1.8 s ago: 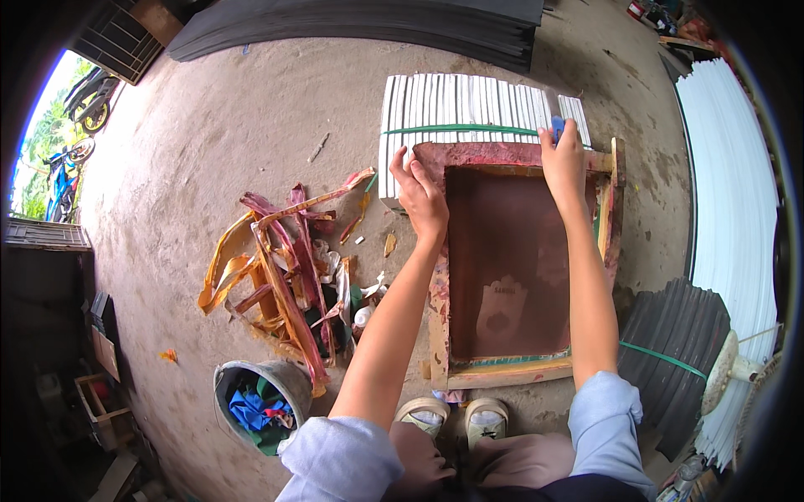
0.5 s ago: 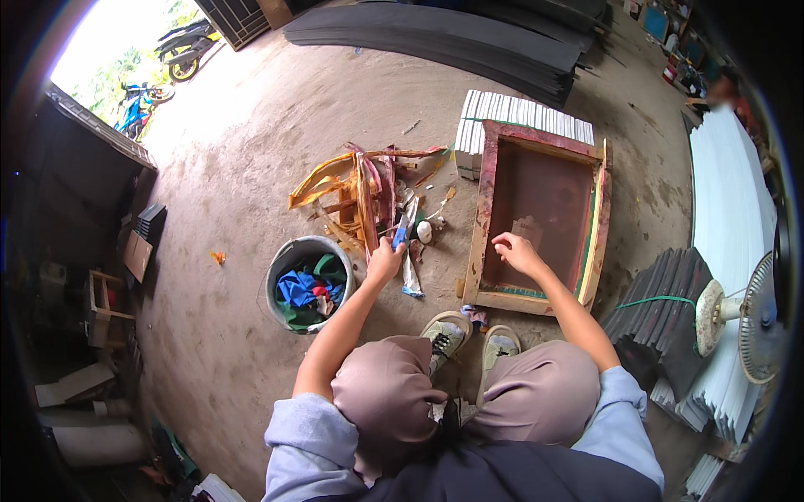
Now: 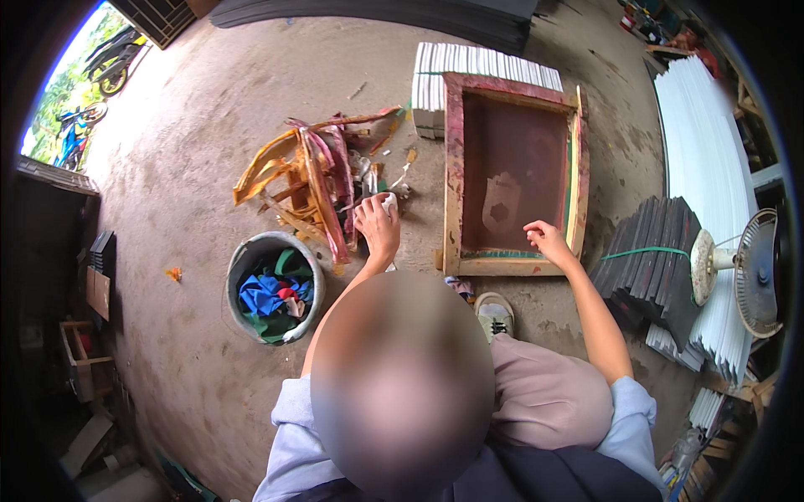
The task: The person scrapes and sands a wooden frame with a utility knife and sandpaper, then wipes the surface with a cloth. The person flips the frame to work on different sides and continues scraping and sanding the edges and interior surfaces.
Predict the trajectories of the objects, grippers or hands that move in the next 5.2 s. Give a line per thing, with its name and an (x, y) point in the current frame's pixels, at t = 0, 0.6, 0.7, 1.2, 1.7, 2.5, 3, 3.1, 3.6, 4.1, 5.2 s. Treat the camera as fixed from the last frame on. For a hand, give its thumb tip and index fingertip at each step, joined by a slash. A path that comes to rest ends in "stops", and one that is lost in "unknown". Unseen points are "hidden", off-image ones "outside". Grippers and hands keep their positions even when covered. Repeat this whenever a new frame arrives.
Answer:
wooden screen-printing frame: (515, 178) (506, 180) (498, 174) (497, 170) (502, 159) stops
blue utility knife: (361, 211) (366, 216) (366, 216) (366, 216) (366, 216) (366, 216) (366, 216) (366, 216) (370, 213) (369, 199) (516, 169)
large green cloth: hidden hidden hidden hidden hidden (293, 256) (286, 239) (287, 234) (295, 254) (297, 235) (420, 176)
left hand: (392, 208)/(384, 196) (448, 205)/(434, 190) (433, 198)/(419, 182) (430, 186)/(410, 157) (303, 256)/(295, 246) (276, 299)/(270, 292) (268, 253)/(268, 237) (286, 239)/(280, 222) (290, 257)/(286, 255) (299, 234)/(294, 228) (423, 236)/(411, 187)
right hand: (528, 232)/(526, 227) (581, 203)/(578, 209) (572, 203)/(567, 205) (571, 193)/(574, 187) (410, 194)/(407, 189) (299, 247)/(286, 240) (282, 224)/(284, 220) (281, 225)/(284, 217) (370, 222)/(373, 206) (380, 209)/(382, 176) (450, 164)/(487, 154)

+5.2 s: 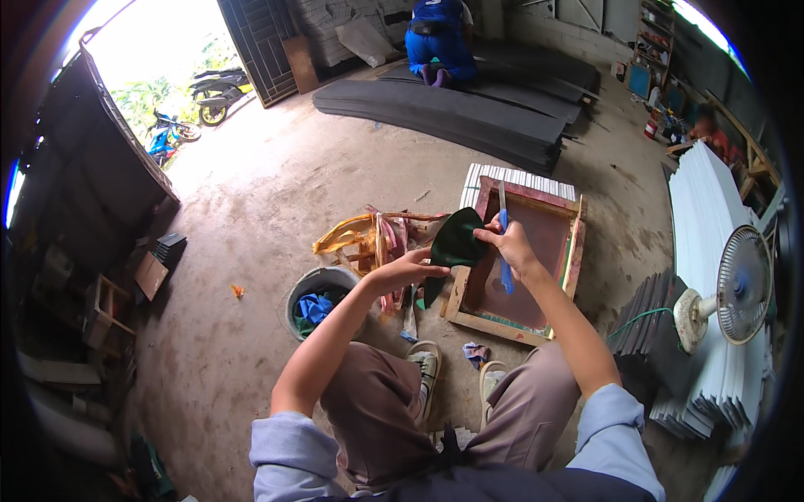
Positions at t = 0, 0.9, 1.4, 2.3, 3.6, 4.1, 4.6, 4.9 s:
blue utility knife: (505, 232) (505, 235) (498, 254) (469, 252) (520, 261) (474, 226) (410, 236) (416, 244)
large green cloth: (455, 242) (463, 259) (441, 276) (454, 263) (489, 263) (451, 281) (328, 281) (339, 300)
left hand: (450, 270)/(449, 250) (458, 261)/(466, 250) (443, 250)/(450, 236) (452, 258)/(458, 233) (482, 246)/(496, 212) (446, 266)/(461, 239) (314, 260)/(312, 246) (359, 283)/(358, 265)
right hand: (472, 234)/(494, 231) (480, 247)/(500, 237) (488, 260)/(492, 248) (482, 261)/(483, 253) (522, 271)/(527, 266) (456, 250)/(466, 239) (402, 259)/(412, 245) (407, 268)/(415, 254)

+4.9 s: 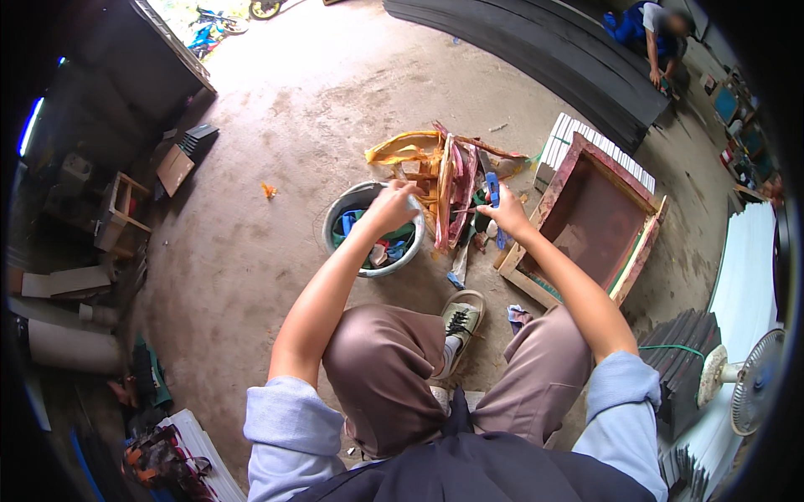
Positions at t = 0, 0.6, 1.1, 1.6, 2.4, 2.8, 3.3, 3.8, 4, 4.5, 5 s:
blue utility knife: (492, 186) (483, 251) (473, 253) stops
small green cloth piece: (479, 205) (461, 235) (500, 223) (561, 247) (549, 254) (559, 258) (563, 256) (564, 255) (564, 248) (564, 256) (609, 229)
small white plastic bottle: hidden (497, 234) hidden hidden (492, 221) (542, 244) (554, 247) (557, 245) (536, 231) (491, 247) (494, 237)
left hand: (415, 213)/(418, 192) (458, 245)/(454, 231) (504, 232)/(502, 228) (524, 232)/(519, 227) (502, 226)/(496, 210) (551, 246)/(549, 239) (550, 255)/(556, 237) (549, 252)/(561, 237) (533, 239)/(538, 220) (496, 253)/(496, 239) (541, 219)/(542, 190)
right hand: (475, 209)/(487, 195) (479, 264)/(485, 256) (504, 216)/(503, 206) (567, 237)/(566, 230) (553, 251)/(549, 250) (565, 253)/(561, 250) (570, 252)/(563, 247) (571, 251)/(565, 246) (574, 246)/(568, 242) (572, 254)/(567, 251) (615, 226)/(614, 223)

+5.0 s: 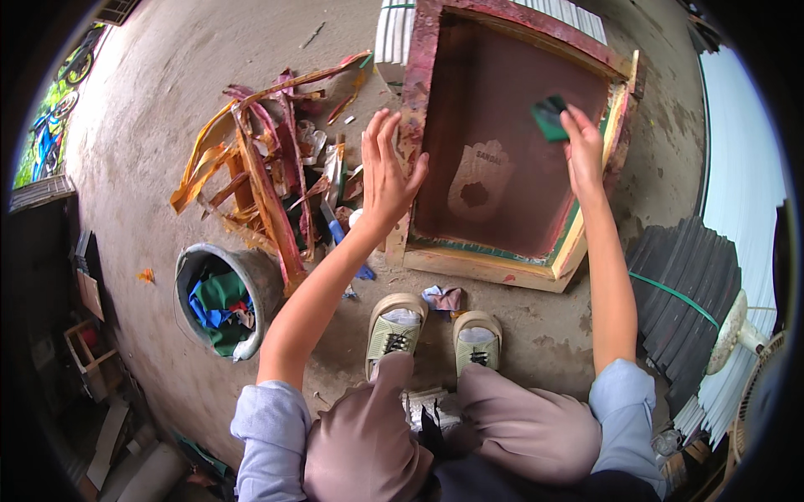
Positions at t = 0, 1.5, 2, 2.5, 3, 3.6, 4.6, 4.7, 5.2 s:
wooden screen-printing frame: (509, 141) (505, 160) (500, 158) (499, 168) (501, 172) (501, 171) (513, 173) (503, 168) (506, 169)
small green cloth piece: (550, 118) hidden (495, 117) (573, 128) (573, 115) (504, 112) (462, 143) (426, 195) (539, 86)
left hand: (421, 155)/(397, 113) (421, 164)/(396, 134) (417, 166)/(392, 140) (421, 177)/(401, 161) (421, 179)/(392, 145) (419, 181)/(389, 147) (427, 178)/(397, 154) (421, 175)/(392, 149) (419, 173)/(390, 147)
right hand: (561, 113)/(558, 104) (453, 213)/(455, 173) (474, 163)/(489, 127) (522, 150)/(558, 126) (529, 131)/(565, 113) (485, 156)/(494, 126) (459, 181)/(466, 147) (450, 220)/(447, 185) (494, 126)/(512, 94)

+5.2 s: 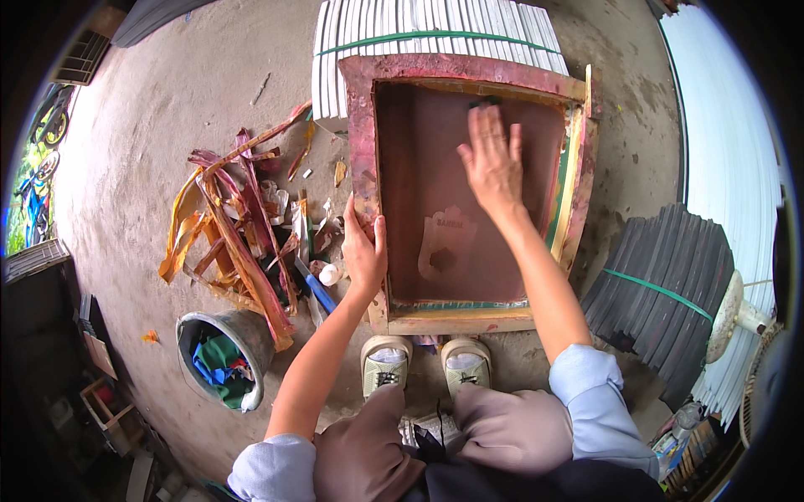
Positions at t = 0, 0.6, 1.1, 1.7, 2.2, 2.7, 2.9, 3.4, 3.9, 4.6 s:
small green cloth piece: (485, 105) (441, 155) (428, 224) (519, 130) (426, 183) (443, 183) (498, 112) (434, 121) (434, 132) (420, 190)
right hand: (445, 157)/(458, 120) (425, 212)/(445, 167) (425, 268)/(432, 219) (477, 176)/(493, 141) (436, 212)/(432, 182) (443, 220)/(453, 183) (458, 164)/(484, 131) (425, 190)/(426, 155) (423, 193)/(428, 151) (440, 223)/(436, 191)

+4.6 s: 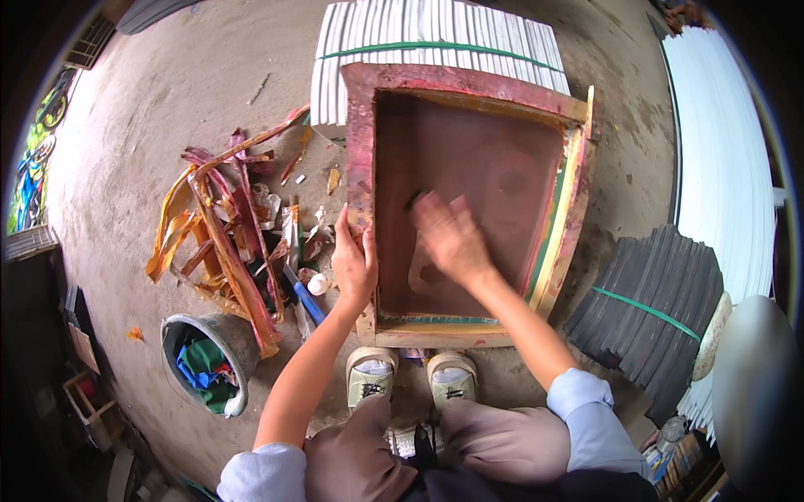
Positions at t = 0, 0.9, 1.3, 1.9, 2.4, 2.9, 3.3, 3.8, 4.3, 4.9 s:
small green cloth piece: (418, 201) (561, 140) (527, 162) (483, 146) (406, 206) (395, 236) (420, 199) (461, 176) (472, 172) (425, 183)
right hand: (436, 235)/(434, 203) (502, 164)/(533, 138) (486, 204)/(506, 169) (437, 199)/(472, 161) (408, 240)/(415, 203) (410, 267)/(402, 237) (417, 240)/(422, 198) (473, 186)/(472, 161) (460, 191)/(473, 156) (407, 217)/(423, 174)

